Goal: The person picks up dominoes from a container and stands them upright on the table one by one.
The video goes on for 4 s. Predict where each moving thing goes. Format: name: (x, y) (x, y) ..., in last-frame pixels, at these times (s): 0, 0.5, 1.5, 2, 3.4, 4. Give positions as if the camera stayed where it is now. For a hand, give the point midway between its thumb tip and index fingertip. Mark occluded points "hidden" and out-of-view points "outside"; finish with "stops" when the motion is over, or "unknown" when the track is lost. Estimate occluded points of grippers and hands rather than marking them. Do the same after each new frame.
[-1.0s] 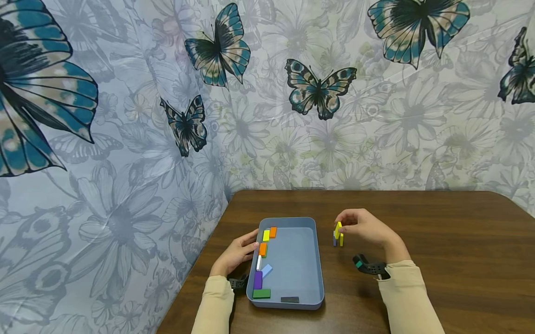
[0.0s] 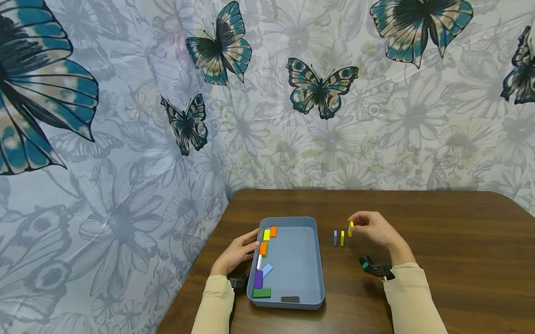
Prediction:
right hand: (350, 227) (349, 236) (348, 241) (348, 241) (310, 233) (276, 249)

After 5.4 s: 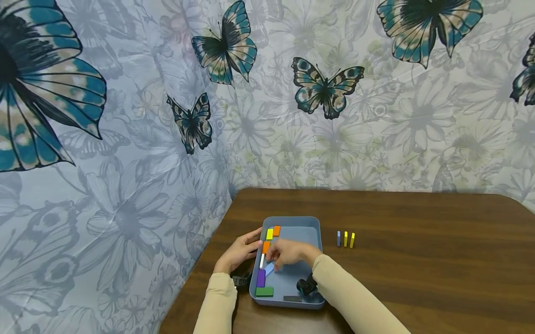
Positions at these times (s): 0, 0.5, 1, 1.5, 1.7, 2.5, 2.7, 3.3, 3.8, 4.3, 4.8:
light blue domino: (269, 269) (269, 269) (269, 268) (270, 270) (270, 270) (270, 268) (272, 265) (278, 258) (284, 254) (288, 250) (296, 244)
right hand: (270, 270) (270, 271) (270, 271) (272, 272) (272, 272) (272, 268) (273, 264) (278, 257) (285, 251) (289, 247) (298, 241)

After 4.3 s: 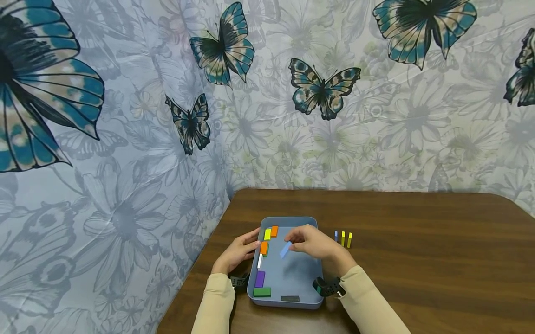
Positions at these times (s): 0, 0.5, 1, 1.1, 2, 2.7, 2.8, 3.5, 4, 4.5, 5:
light blue domino: (286, 250) (294, 243) (305, 238) (307, 237) (326, 231) (338, 227) (340, 226) (355, 226) (358, 232) (356, 238) (355, 241)
right hand: (287, 247) (295, 241) (304, 234) (307, 232) (326, 227) (340, 225) (342, 225) (356, 223) (358, 231) (356, 237) (355, 240)

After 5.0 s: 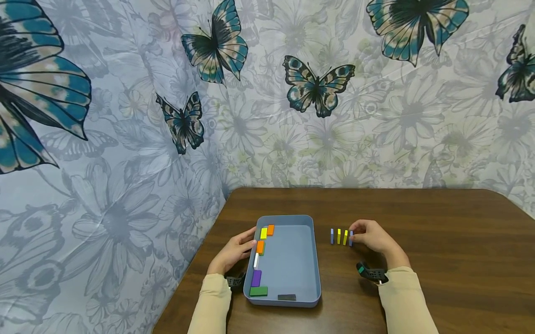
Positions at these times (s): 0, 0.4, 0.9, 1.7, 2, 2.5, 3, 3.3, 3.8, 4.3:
right hand: (351, 237) (352, 242) (352, 243) (352, 243) (356, 237) (348, 219) (331, 217) (306, 227) (269, 240) (262, 247)

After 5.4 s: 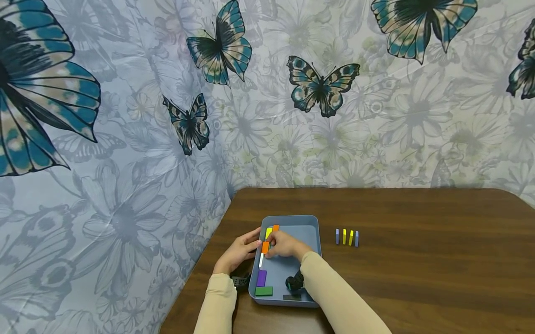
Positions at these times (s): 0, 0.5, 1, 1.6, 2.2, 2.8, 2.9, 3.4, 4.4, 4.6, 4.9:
orange domino: (266, 247) (269, 243) (271, 239) (272, 237) (274, 236) (271, 238) (274, 237) (290, 238) (321, 223) (328, 221) (338, 219)
right hand: (266, 253) (269, 248) (271, 243) (272, 237) (273, 234) (269, 239) (271, 240) (289, 240) (318, 223) (325, 223) (335, 223)

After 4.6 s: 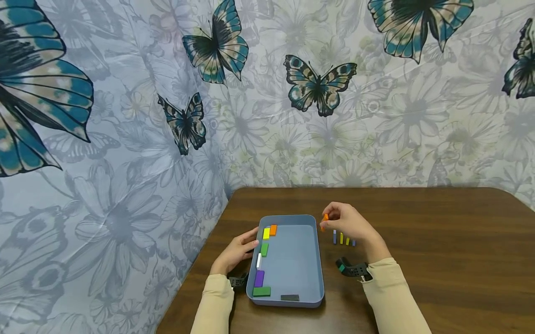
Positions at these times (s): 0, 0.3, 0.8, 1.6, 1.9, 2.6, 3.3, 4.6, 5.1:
orange domino: (325, 221) (335, 219) (354, 218) (366, 233) (364, 235) (361, 238) stops
right hand: (322, 223) (333, 223) (350, 220) (362, 233) (361, 237) (358, 244) (358, 246) (372, 226) (347, 209)

